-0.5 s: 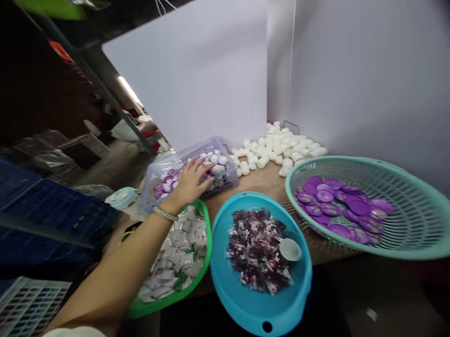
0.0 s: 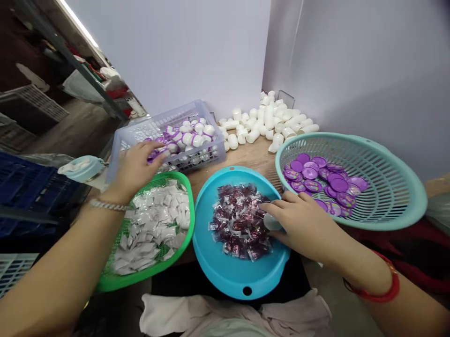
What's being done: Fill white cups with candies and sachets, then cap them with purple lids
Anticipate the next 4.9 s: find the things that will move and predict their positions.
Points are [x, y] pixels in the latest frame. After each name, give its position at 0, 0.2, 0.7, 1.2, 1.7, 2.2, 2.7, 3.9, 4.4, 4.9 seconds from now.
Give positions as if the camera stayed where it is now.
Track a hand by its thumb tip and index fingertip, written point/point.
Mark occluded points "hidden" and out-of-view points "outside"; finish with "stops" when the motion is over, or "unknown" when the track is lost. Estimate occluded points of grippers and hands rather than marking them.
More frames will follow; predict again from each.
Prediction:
white plastic cup: [273, 222] [258, 216] hidden hidden hidden hidden [168, 233] [218, 236] [217, 244] [210, 251]
purple lid: hidden hidden hidden hidden hidden hidden hidden hidden [221, 244] [207, 235]
wrapped dark red candy: hidden hidden hidden [232, 225] [180, 217] [172, 207] [169, 229] [217, 234] hidden hidden
small white sachet: hidden hidden hidden hidden [146, 225] [142, 223] [165, 230] [220, 232] hidden hidden
right hand: [273, 226]/[265, 214] [253, 223]/[245, 212] [237, 228]/[226, 211] [231, 229]/[231, 232] [179, 232]/[191, 227] [170, 221]/[181, 207] [171, 239]/[183, 236] [313, 183]/[310, 178] [224, 252]/[212, 234] [210, 266]/[209, 236]

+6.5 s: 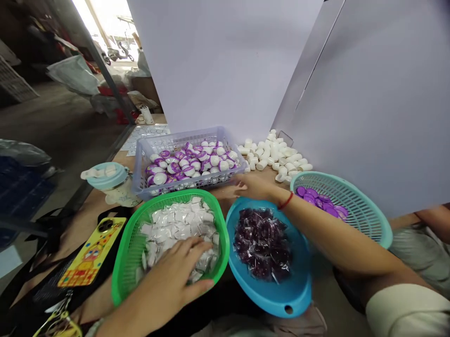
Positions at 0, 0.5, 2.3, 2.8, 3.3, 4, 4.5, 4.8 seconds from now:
stack of white cups: hidden hidden hidden hidden hidden [275, 221] [302, 237] [313, 242]
short stack of white cups: hidden hidden hidden hidden hidden [250, 229] [271, 234] [282, 236]
left hand: [208, 275]/[212, 247] [204, 302]/[219, 274] [206, 298]/[216, 271] [205, 306]/[217, 275] [210, 301]/[219, 272] [258, 255]/[249, 224] [291, 244]/[279, 228] [293, 238]/[285, 226]

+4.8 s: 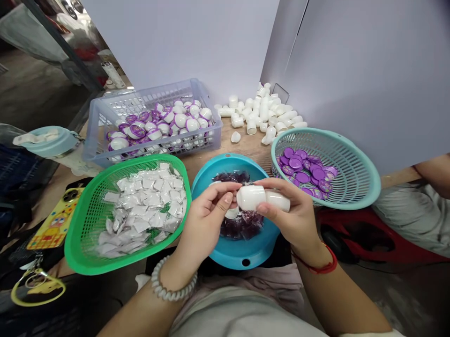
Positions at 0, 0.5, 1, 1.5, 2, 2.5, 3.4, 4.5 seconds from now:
stack of white cups: [267, 198] [267, 205] [264, 208] [247, 211] [256, 241] hidden hidden hidden
short stack of white cups: [247, 198] [237, 204] [225, 201] [217, 193] [217, 193] [217, 193] [217, 193] [227, 223]
left hand: [240, 194]/[242, 184] [232, 183]/[239, 202] [223, 180]/[225, 193] [249, 213]/[248, 199] [226, 216]/[231, 238] [215, 233]/[221, 224] [226, 249]/[229, 229] [223, 250]/[220, 216]
right hand: [248, 206]/[252, 190] [243, 212]/[250, 201] [251, 208]/[251, 205] [260, 196]/[253, 195] [261, 239]/[250, 228] [234, 207]/[228, 204] [228, 200]/[229, 192] [232, 225]/[235, 224]

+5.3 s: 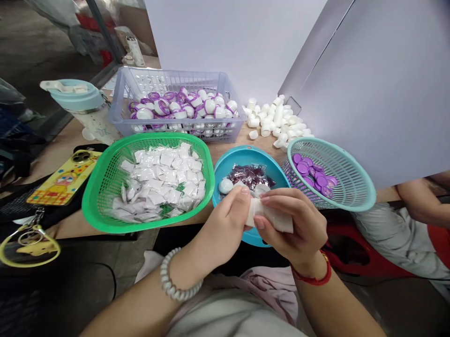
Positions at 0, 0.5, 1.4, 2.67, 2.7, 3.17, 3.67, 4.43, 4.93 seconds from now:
short stack of white cups: [271, 215] [270, 209] [268, 199] hidden hidden hidden hidden hidden hidden
white plastic cup: hidden hidden hidden hidden hidden hidden [230, 195] [232, 209] [233, 209]
wrapped dark red candy: hidden hidden hidden hidden hidden [256, 173] [245, 193] [233, 207] [233, 206]
small white sachet: hidden hidden hidden hidden hidden hidden [228, 192] [236, 211] [237, 212]
left hand: [247, 186]/[251, 208] [262, 196]/[252, 176] [273, 200]/[263, 172] [153, 196]/[154, 192] [157, 198]/[160, 191] [171, 185]/[173, 186] [243, 186]/[245, 187] [232, 203]/[235, 207] [241, 200]/[242, 192]

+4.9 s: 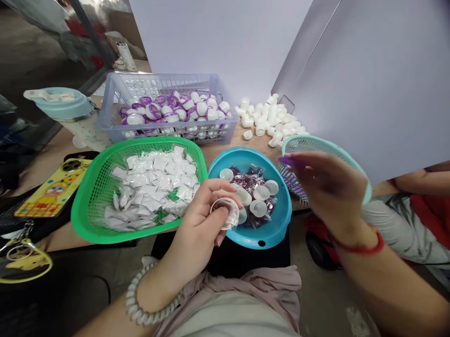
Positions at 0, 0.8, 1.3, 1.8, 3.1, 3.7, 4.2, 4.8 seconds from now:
white plastic cup: [225, 213] [233, 220] [244, 216] [220, 187] hidden hidden hidden hidden
purple lid: [290, 161] [237, 210] [246, 202] [217, 173] hidden hidden hidden hidden
small white sachet: hidden hidden hidden hidden hidden hidden [132, 178] [234, 215]
left hand: [232, 204]/[233, 196] [236, 229]/[241, 183] [243, 223]/[245, 193] [212, 203]/[203, 176] [206, 200]/[203, 171] [157, 215]/[167, 202] [158, 181]/[159, 179] [242, 231]/[240, 182]
right hand: [294, 170]/[289, 160] [246, 224]/[237, 209] [244, 233]/[248, 206] [222, 188]/[220, 165] [218, 179]/[223, 181] [252, 184]/[248, 183] [228, 217]/[235, 207] [242, 207]/[251, 204]

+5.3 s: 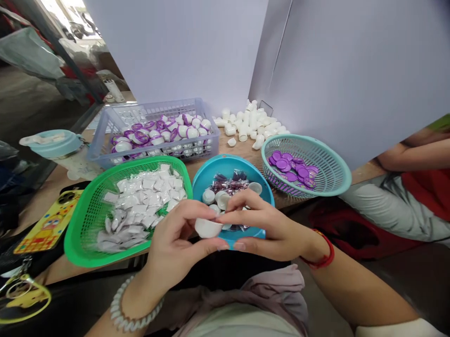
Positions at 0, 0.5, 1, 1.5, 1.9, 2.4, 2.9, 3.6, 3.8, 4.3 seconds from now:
white plastic cup: [208, 227] [199, 232] [203, 240] [186, 244] [191, 235] [182, 230] [178, 224] [163, 228] [156, 233] [160, 239]
purple lid: hidden hidden [231, 188] [189, 228] [189, 220] [180, 218] [174, 217] [155, 224] [150, 226] [155, 229]
wrapped dark red candy: [214, 217] [202, 222] [206, 230] hidden hidden hidden hidden hidden hidden hidden
left hand: [226, 238]/[215, 219] [221, 243]/[196, 229] [231, 273]/[198, 224] [207, 263]/[190, 202] [184, 235]/[189, 217] [183, 238]/[176, 220] [181, 228]/[175, 222] [171, 242]/[154, 211] [153, 247]/[157, 211] [156, 241]/[147, 221]
right hand: [238, 238]/[222, 221] [287, 181]/[278, 177] [254, 192]/[242, 186] [198, 259]/[189, 228] [191, 255]/[198, 212] [178, 251]/[182, 213] [169, 240]/[181, 220] [158, 241]/[165, 216] [155, 253]/[163, 222] [168, 258]/[159, 215]

